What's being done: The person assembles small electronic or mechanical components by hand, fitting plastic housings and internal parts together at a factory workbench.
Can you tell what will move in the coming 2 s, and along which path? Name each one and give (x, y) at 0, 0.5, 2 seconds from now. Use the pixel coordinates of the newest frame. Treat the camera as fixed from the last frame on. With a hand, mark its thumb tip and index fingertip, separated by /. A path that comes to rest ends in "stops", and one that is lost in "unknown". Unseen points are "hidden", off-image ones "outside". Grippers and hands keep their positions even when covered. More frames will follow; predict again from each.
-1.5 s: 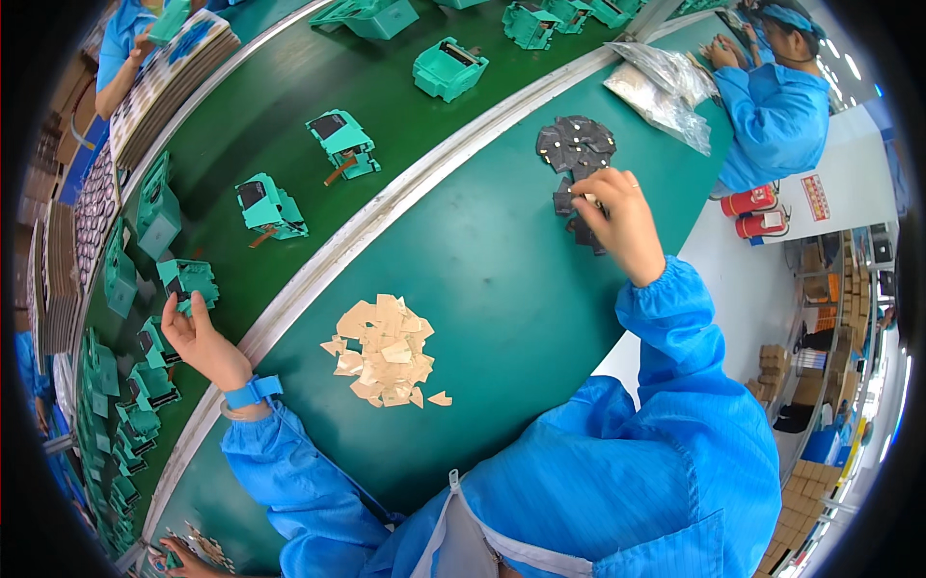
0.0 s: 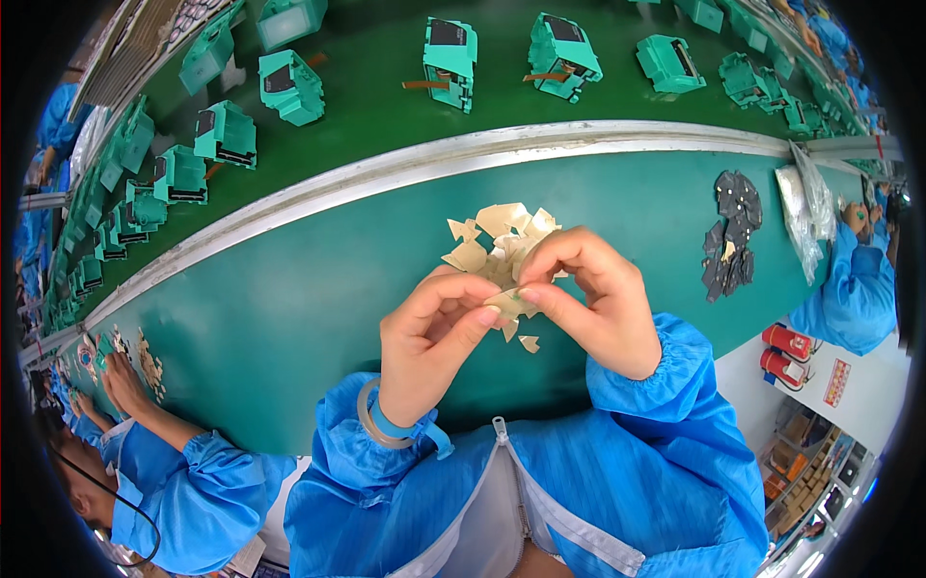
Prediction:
small black adhesive pad with beige backing: (508, 302) (505, 296) (520, 279)
left hand: (494, 315)/(498, 291) (496, 305)/(496, 290) (507, 288)/(511, 276)
right hand: (528, 294)/(534, 274) (520, 307)/(524, 285) (546, 263)/(546, 249)

